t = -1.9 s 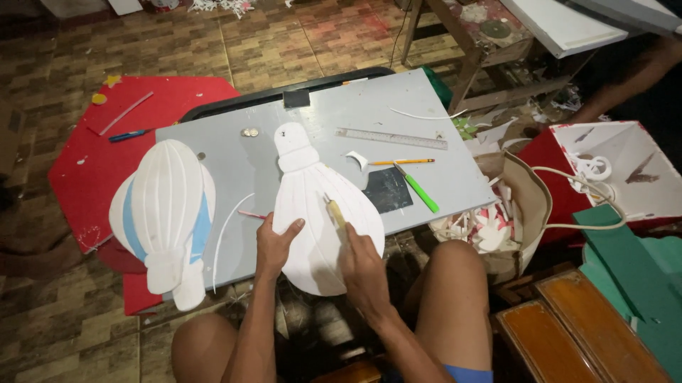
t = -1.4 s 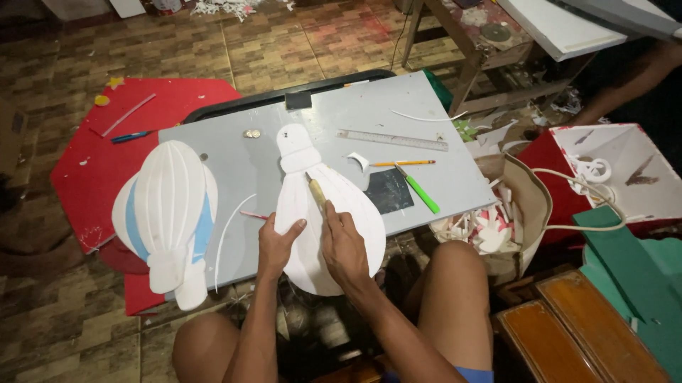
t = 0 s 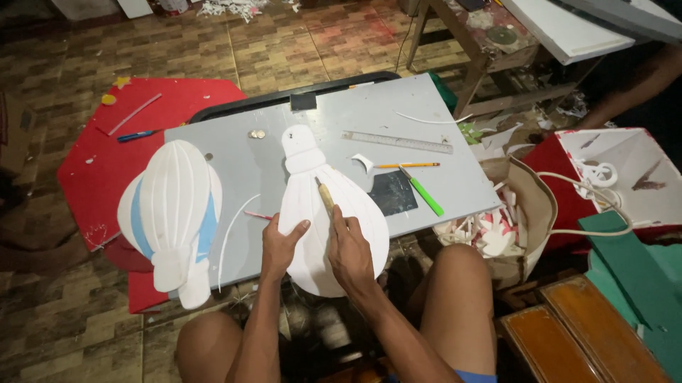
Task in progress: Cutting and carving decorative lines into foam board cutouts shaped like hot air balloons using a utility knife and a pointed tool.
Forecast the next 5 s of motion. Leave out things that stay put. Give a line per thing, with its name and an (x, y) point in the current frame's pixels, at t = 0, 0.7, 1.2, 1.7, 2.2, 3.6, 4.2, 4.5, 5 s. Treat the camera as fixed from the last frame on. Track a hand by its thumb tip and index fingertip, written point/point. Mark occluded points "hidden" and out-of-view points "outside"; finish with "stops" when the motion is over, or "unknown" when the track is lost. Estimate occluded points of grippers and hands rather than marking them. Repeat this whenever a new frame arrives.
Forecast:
wooden-handled carving tool: (327, 198) (326, 198) (329, 201) (333, 205) (336, 212) (379, 174) (380, 188) (382, 179) (385, 165)
right hand: (334, 230)/(335, 204) (335, 229)/(334, 204) (336, 231)/(336, 208) (342, 235)/(343, 209) (344, 241)/(342, 217) (370, 190)/(371, 192) (375, 211)/(378, 204) (340, 170)/(342, 180) (379, 186)/(377, 183)

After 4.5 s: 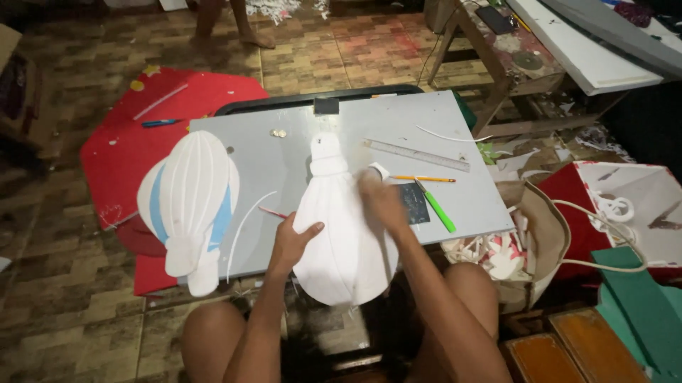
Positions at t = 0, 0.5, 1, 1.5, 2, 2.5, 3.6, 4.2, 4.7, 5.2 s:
white foam hot air balloon cutout: (341, 223) (343, 225) (342, 218) (354, 177) (336, 171) (328, 167) (317, 168) stops
wooden-handled carving tool: (402, 195) (407, 182) (411, 212) (426, 196) (430, 199) (428, 198) (362, 227) (357, 223) stops
left hand: (326, 224)/(312, 225) (324, 222)/(314, 224) (283, 212)/(303, 214) (319, 235)/(313, 223) (303, 233)/(297, 221) (299, 232)/(293, 220) (299, 229)/(293, 224) stops
right hand: (362, 181)/(363, 191) (398, 202)/(396, 198) (400, 230)/(399, 226) (409, 212)/(411, 206) (417, 213)/(414, 211) (417, 212)/(415, 225) (376, 246)/(375, 233) (371, 239)/(369, 228) (368, 242)/(367, 230) (368, 244)/(367, 228)

